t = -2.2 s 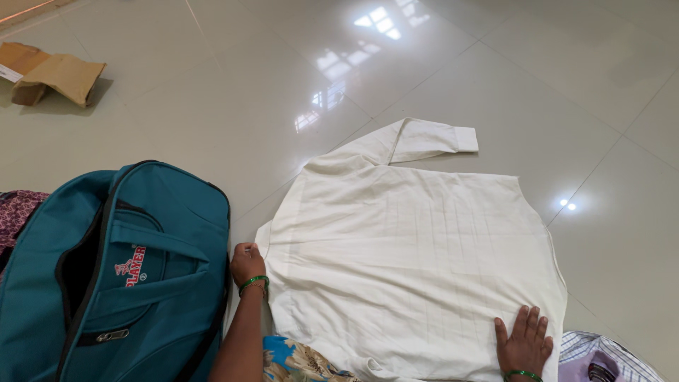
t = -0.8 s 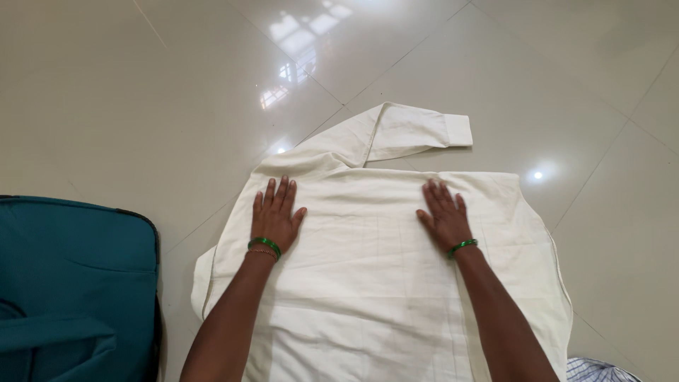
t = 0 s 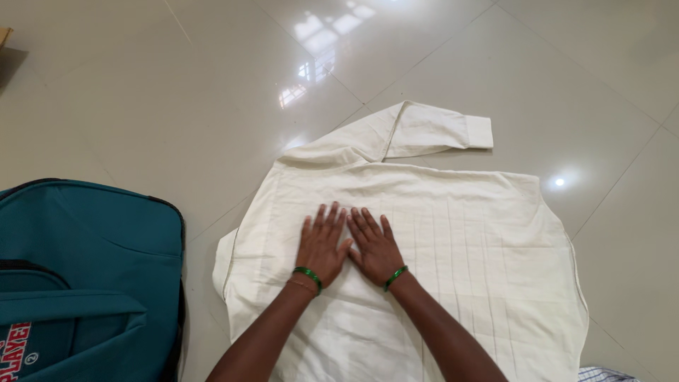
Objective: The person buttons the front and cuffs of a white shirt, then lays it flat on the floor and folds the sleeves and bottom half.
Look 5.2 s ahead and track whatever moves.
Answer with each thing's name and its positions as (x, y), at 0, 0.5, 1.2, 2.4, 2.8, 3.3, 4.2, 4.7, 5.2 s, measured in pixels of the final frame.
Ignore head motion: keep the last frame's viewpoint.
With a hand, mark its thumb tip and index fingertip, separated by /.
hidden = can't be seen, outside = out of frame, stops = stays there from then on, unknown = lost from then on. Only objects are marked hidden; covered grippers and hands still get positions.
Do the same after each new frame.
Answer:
white long-sleeved shirt: (401, 260) (405, 262) (396, 278) (394, 279) (400, 279) (396, 274) (382, 275) (391, 280) (392, 278)
left hand: (347, 236)/(337, 206) (294, 220)/(279, 194) (300, 272)/(296, 243) (306, 349)/(295, 290) (300, 375)/(296, 289) outside/(294, 302) outside outside outside
right hand: (352, 245)/(358, 212) (516, 230)/(542, 216) (354, 285)/(367, 250) (347, 339)/(361, 297) (517, 351)/(549, 329) (430, 376)/(456, 320) outside outside outside

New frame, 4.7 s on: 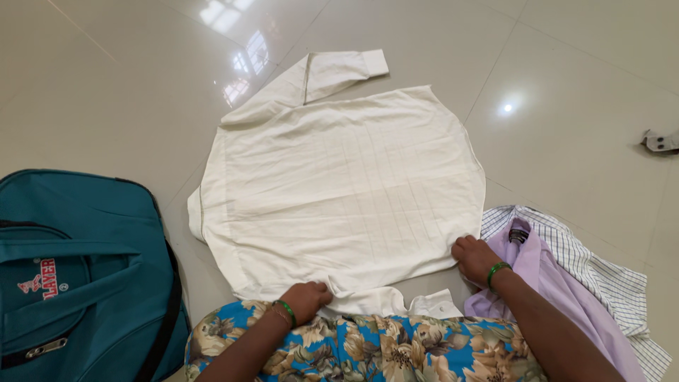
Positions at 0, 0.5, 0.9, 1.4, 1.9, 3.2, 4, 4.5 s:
white long-sleeved shirt: (342, 191) (340, 187) (344, 168) (339, 160) (349, 176) (348, 174) (347, 176) (343, 172)
left hand: (319, 304)/(326, 300) (319, 299)/(322, 296) (287, 194)/(288, 190) (240, 221)/(221, 208) (227, 242)/(220, 222) (299, 143)/(294, 123) (239, 212)/(230, 212) (229, 205)/(225, 206)
right hand: (463, 262)/(458, 256) (460, 259)/(456, 252) (452, 184)/(452, 181) (457, 183)/(463, 186) (470, 222)/(473, 212) (435, 202)/(441, 187) (444, 190)/(458, 185) (449, 188)/(454, 190)

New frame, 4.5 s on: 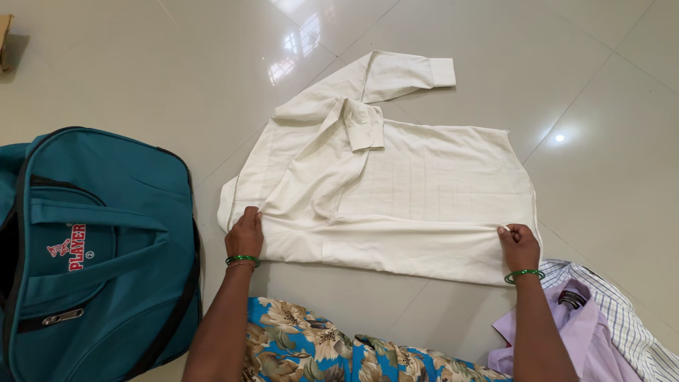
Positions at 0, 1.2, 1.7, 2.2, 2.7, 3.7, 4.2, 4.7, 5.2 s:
left hand: (259, 213)/(255, 213) (275, 170)/(265, 161) (253, 231)/(240, 213) (249, 260)/(245, 228) (235, 257)/(231, 238) (341, 262)/(346, 233) (322, 266)/(334, 241) (265, 257)/(272, 229) (333, 258)/(341, 234)
right hand: (500, 227)/(505, 229) (503, 224)/(511, 224) (506, 254)/(526, 245) (514, 280)/(516, 256) (518, 283)/(525, 261) (465, 247)/(487, 225) (483, 246)/(507, 227) (482, 246)/(507, 228) (351, 248)/(356, 220)

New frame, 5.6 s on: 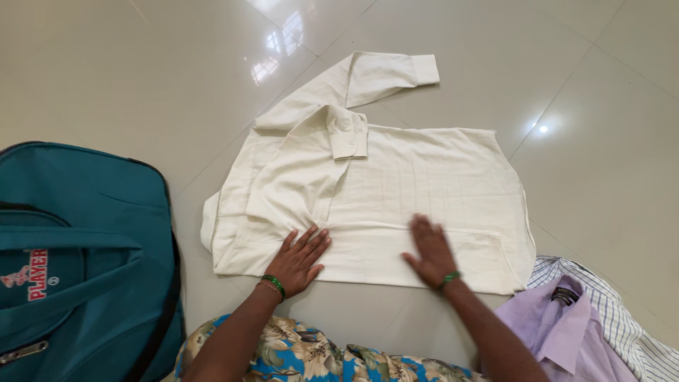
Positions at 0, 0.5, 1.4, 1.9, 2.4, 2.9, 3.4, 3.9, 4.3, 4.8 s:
white long-sleeved shirt: (366, 202) (375, 195) (372, 193) (375, 194) (365, 200) (369, 204) (374, 201) (368, 199) (371, 201) (380, 195)
left hand: (321, 266)/(329, 238) (295, 269)/(304, 241) (303, 231)/(310, 225) (302, 224)/(311, 224) (275, 216)/(304, 221) (267, 227)/(292, 228) (274, 249)/(277, 246) (262, 253)/(266, 248) (263, 258)/(259, 258) (334, 253)/(353, 243)
right hand: (404, 253)/(414, 220) (459, 243)/(475, 214) (401, 193)/(403, 181) (341, 158)/(345, 142) (420, 71)/(403, 72) (579, 242)/(573, 234) (510, 268)/(521, 257) (512, 252)/(528, 249) (515, 263)/(529, 257) (415, 241)/(426, 214)

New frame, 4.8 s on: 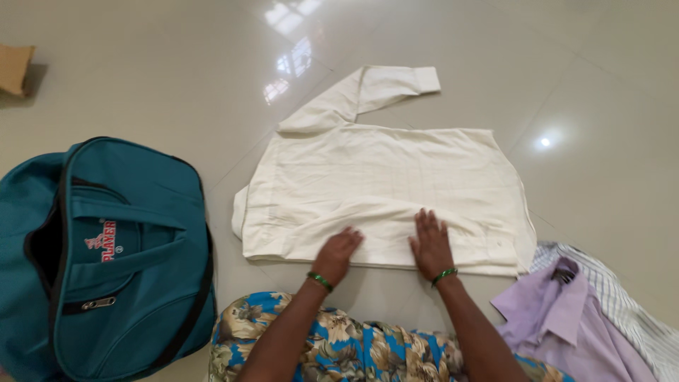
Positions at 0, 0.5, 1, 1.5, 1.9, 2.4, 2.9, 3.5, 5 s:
left hand: (343, 244)/(360, 235) (335, 234)/(331, 209) (335, 235)/(334, 208) (334, 234)/(332, 209) (333, 234)/(331, 207) (330, 234)/(327, 207) (330, 233)/(328, 207) (336, 238)/(338, 214) (327, 185)/(322, 163)
right hand: (415, 236)/(425, 212) (404, 245)/(418, 219) (403, 246)/(416, 221) (378, 238)/(389, 214) (352, 228)/(358, 202) (409, 232)/(420, 206) (435, 231)/(455, 208) (433, 231)/(453, 208) (357, 189)/(364, 165)

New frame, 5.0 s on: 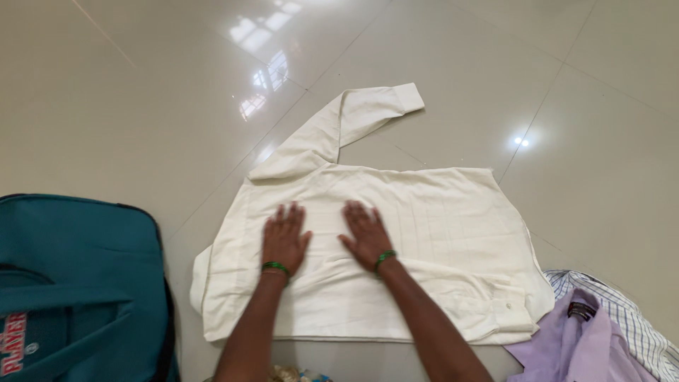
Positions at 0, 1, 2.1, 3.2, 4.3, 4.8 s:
left hand: (309, 232)/(301, 207) (295, 230)/(284, 205) (275, 214)/(253, 195) (276, 214)/(269, 191) (278, 224)/(269, 200) (322, 234)/(321, 210)
right hand: (344, 234)/(350, 205) (429, 240)/(429, 215) (464, 229)/(475, 208) (411, 202)/(419, 177) (466, 223)/(479, 199) (350, 235)/(353, 213)

